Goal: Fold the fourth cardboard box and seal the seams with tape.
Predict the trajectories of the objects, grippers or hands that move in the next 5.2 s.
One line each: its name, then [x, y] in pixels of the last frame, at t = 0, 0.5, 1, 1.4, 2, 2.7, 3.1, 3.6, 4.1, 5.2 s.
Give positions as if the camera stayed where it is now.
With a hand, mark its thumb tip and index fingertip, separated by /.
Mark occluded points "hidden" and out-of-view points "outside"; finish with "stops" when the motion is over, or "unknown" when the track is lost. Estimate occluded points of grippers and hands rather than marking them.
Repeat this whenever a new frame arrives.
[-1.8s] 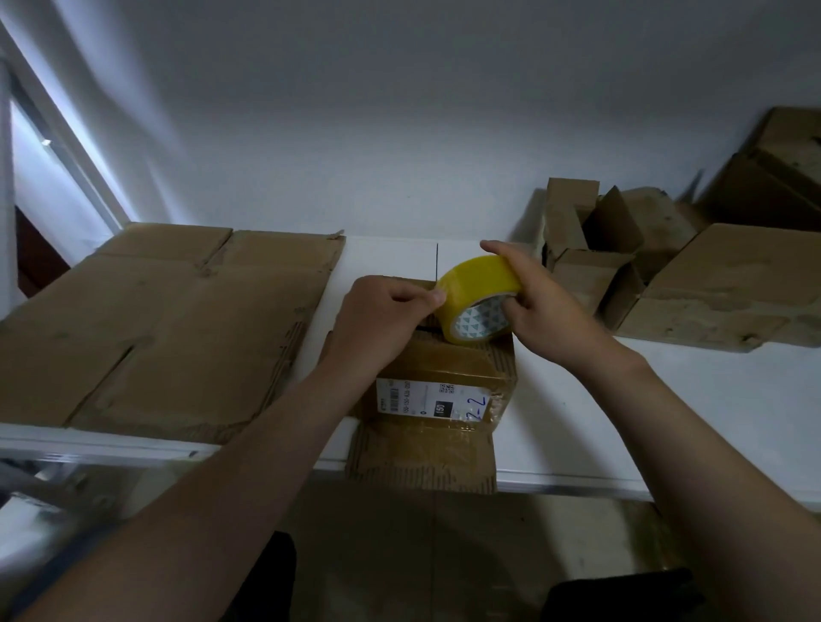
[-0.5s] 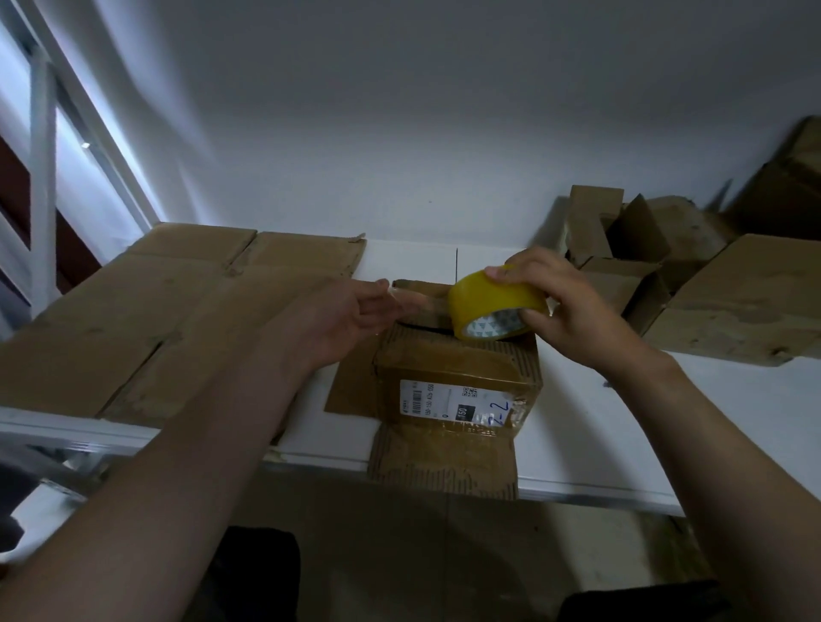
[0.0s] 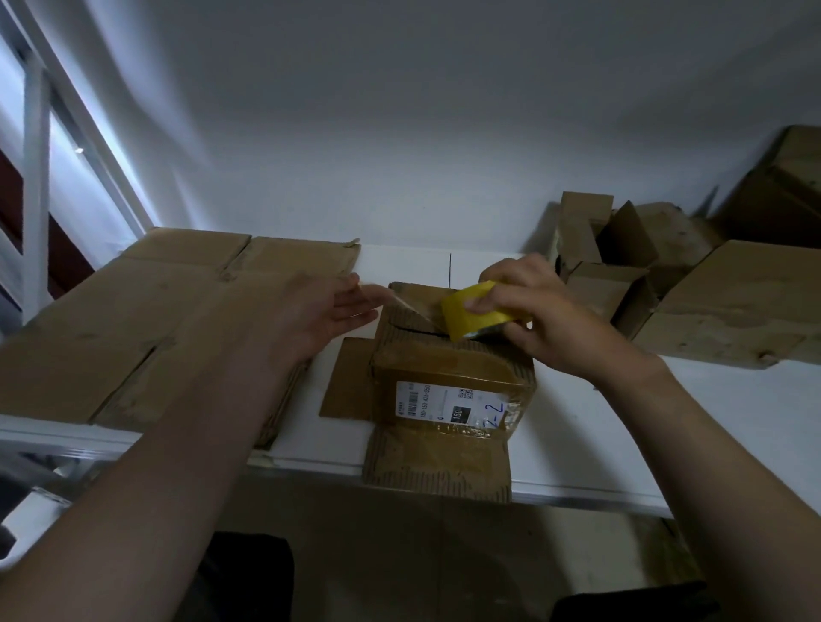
small cardboard box with white label: [452, 378] [452, 378] [452, 378] [452, 378] [452, 378] [452, 378] [452, 378] [424, 431] [415, 432] [455, 462]
yellow tape roll: [477, 312] [485, 310] [500, 303] [510, 287] [607, 311] [575, 332] [568, 332] [564, 334] [559, 333] [564, 338]
left hand: [358, 282]/[374, 288] [329, 264]/[353, 271] [309, 265]/[325, 271] [304, 260]/[322, 263] [328, 297]/[346, 305] [340, 343]/[349, 351] [354, 367]/[357, 379] [381, 380]/[370, 383] [379, 388]/[387, 377] [453, 366]/[423, 297]
right hand: [501, 323]/[470, 305] [495, 319]/[469, 305] [521, 312]/[510, 277] [530, 289]/[493, 265] [628, 304]/[573, 287] [597, 319]/[544, 308] [589, 318]/[540, 304] [593, 310]/[539, 299] [586, 311]/[533, 298] [577, 312]/[530, 302]

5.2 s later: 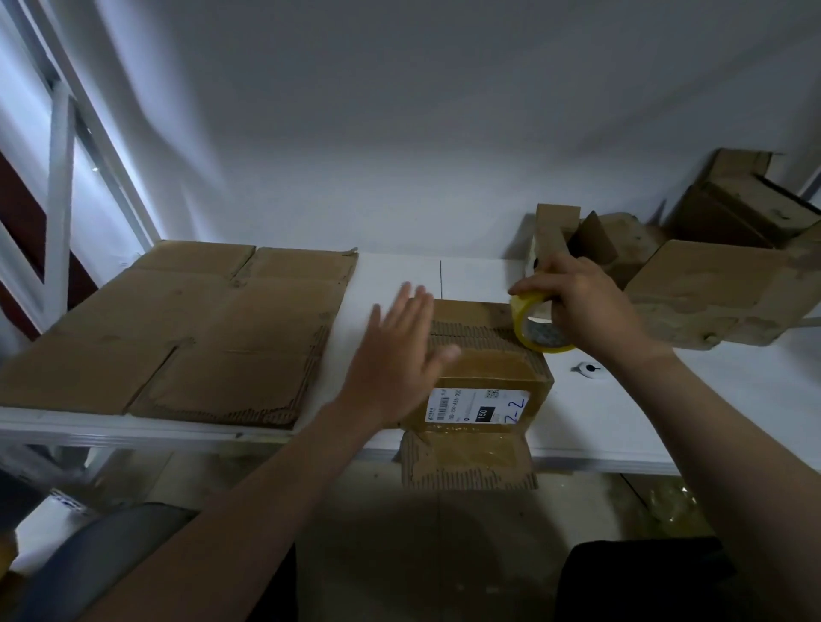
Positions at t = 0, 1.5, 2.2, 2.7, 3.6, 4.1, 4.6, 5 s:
small cardboard box with white label: [475, 377] [463, 354] [461, 353] [472, 353] [459, 335] [446, 329] [453, 323] [449, 320]
yellow tape roll: [544, 319] [532, 312] [537, 310] [581, 349] [538, 381] [505, 392] [505, 392] [447, 394]
left hand: [457, 340]/[429, 288] [465, 320]/[443, 287] [483, 325]/[454, 296] [483, 322]/[454, 297] [505, 355]/[515, 323] [461, 355]/[489, 336] [426, 342]/[426, 330] [449, 353]/[418, 347]
right hand: [553, 298]/[515, 291] [532, 295]/[510, 270] [543, 306]/[535, 269] [581, 346]/[557, 313] [535, 385]/[517, 335] [510, 327]/[492, 328] [455, 342]/[456, 346] [443, 341]/[438, 335]

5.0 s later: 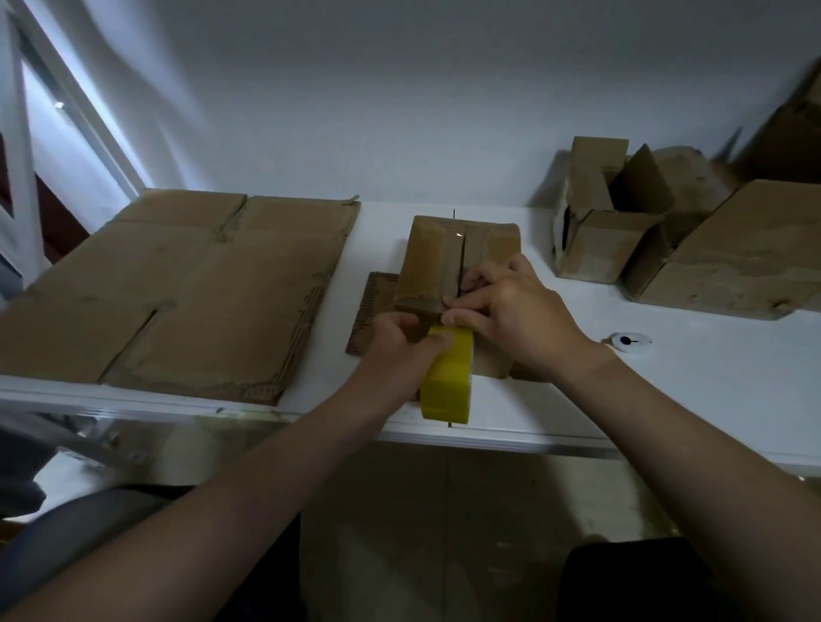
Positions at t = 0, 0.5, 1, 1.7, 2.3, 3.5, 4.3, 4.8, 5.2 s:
small cardboard box with white label: [454, 285] [451, 288] [453, 288] [443, 311] [444, 304] [457, 306] [450, 298] stops
yellow tape roll: [448, 375] [443, 405] [453, 421] [450, 449] [433, 450] [451, 442] [452, 445] [455, 449] [448, 456]
small white box cutter: [629, 341] [629, 341] [629, 341] [629, 341] [629, 341] [616, 365] [461, 367] [454, 375] [478, 381]
left hand: [450, 328]/[415, 318] [472, 349]/[444, 349] [465, 360]/[474, 373] [461, 391]/[464, 397] [444, 398]/[452, 408] [463, 391]/[454, 384] [460, 396]/[457, 390] [458, 398]/[460, 395] [454, 406]/[453, 403]
right hand: [444, 313]/[440, 303] [447, 312]/[444, 309] [451, 322]/[451, 318] [443, 337]/[444, 332] [440, 352]/[451, 318] [606, 369]/[610, 363] [458, 363]/[463, 355] [448, 370]/[466, 360] [473, 381]/[479, 372]

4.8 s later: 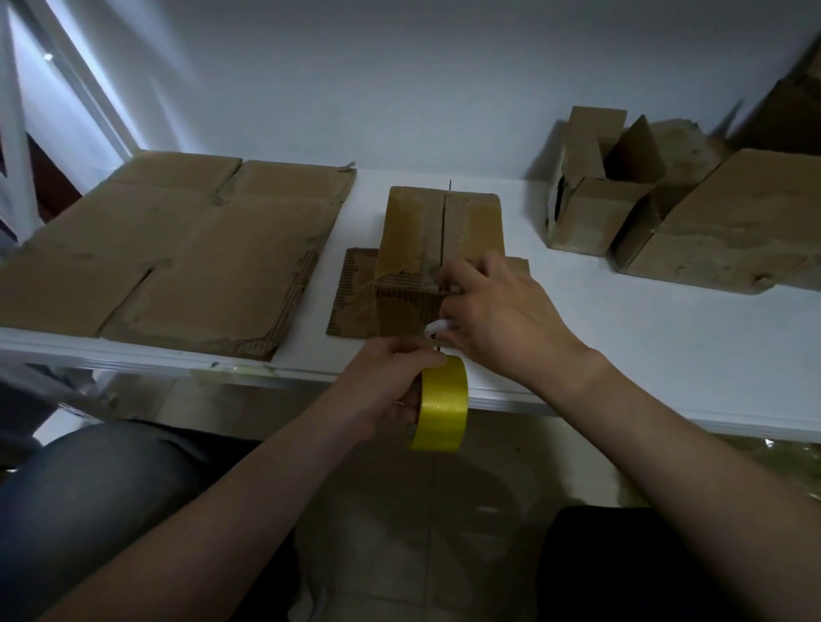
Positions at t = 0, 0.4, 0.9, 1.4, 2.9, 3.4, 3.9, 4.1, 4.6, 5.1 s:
small cardboard box with white label: [436, 259] [436, 260] [437, 260] [446, 262] [427, 239] [433, 227] stops
yellow tape roll: [440, 403] [432, 410] [358, 353] [350, 251] [343, 278] [378, 291] [430, 274] [442, 266] [485, 267] [540, 285]
small white box cutter: [440, 330] [462, 337] [469, 338] [563, 283] [542, 297] [542, 297] hidden hidden hidden hidden
left hand: [444, 353]/[446, 352] [439, 361]/[439, 359] [349, 305]/[347, 313] [372, 238]/[335, 197] [344, 233]/[337, 219] [357, 236]/[377, 241] [400, 235]/[400, 237] [402, 219]/[401, 221] [381, 202]/[377, 202] [348, 203]/[346, 208]
right hand: [435, 327]/[453, 319] [458, 339]/[465, 331] [463, 347]/[475, 342] [548, 274]/[565, 306] [414, 295]/[414, 230] [344, 289]/[386, 246] [422, 297]/[414, 243] [433, 285]/[436, 236] [478, 269]/[476, 227] [509, 296]/[494, 264]

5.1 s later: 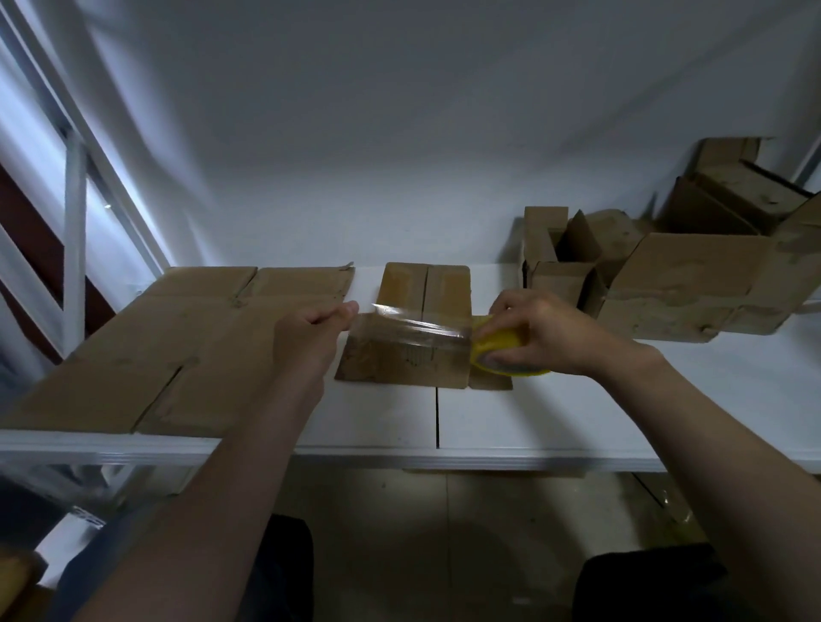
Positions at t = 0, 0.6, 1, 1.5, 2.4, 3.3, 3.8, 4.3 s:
small cardboard box with white label: [422, 321] [422, 321] [422, 321] [422, 321] [405, 313] stops
yellow tape roll: [508, 350] [528, 345] [501, 343] [481, 333] [469, 339] [473, 337] [478, 339] [473, 324]
left hand: [353, 300]/[351, 303] [348, 313]/[343, 316] [349, 321]/[344, 323] [360, 315]/[367, 312] [357, 318]/[361, 304] [406, 333]/[381, 306] [393, 311]/[371, 299] [409, 343]/[388, 311]
right hand: [485, 361]/[470, 337] [506, 358]/[497, 335] [488, 359]/[480, 339] [480, 356]/[471, 332] [470, 363]/[460, 339] [468, 357]/[457, 332] [476, 364]/[465, 340] [412, 331]/[409, 312]

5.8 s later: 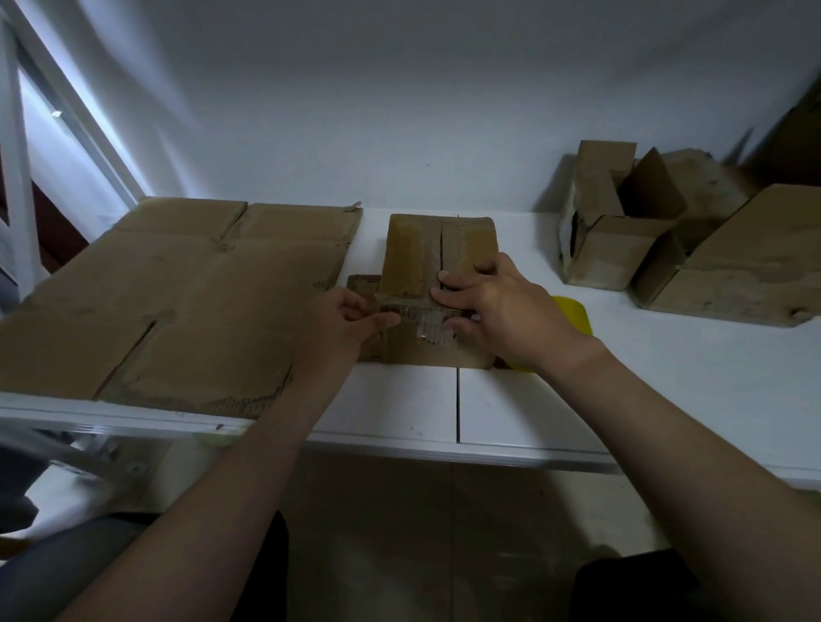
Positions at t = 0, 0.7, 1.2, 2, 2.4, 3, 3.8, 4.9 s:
small cardboard box with white label: [436, 285] [440, 281] [455, 273] [453, 270] [444, 267] [446, 264] [455, 264] [461, 266]
yellow tape roll: [564, 323] [564, 323] [592, 343] [546, 345] [534, 349] [528, 346] [482, 361] [511, 380]
left hand: [399, 314]/[370, 312] [456, 327]/[461, 292] [453, 305]/[454, 292] [476, 305]/[458, 295] [448, 295]/[436, 296] [475, 305]/[447, 278] [421, 301]/[433, 267] [475, 349]/[441, 330]
right hand: [445, 318]/[429, 287] [493, 334]/[476, 263] [522, 333]/[531, 291] [494, 342]/[499, 301] [497, 351]/[492, 302] [494, 353]/[499, 306] [447, 359]/[466, 332] [566, 344]/[584, 339]

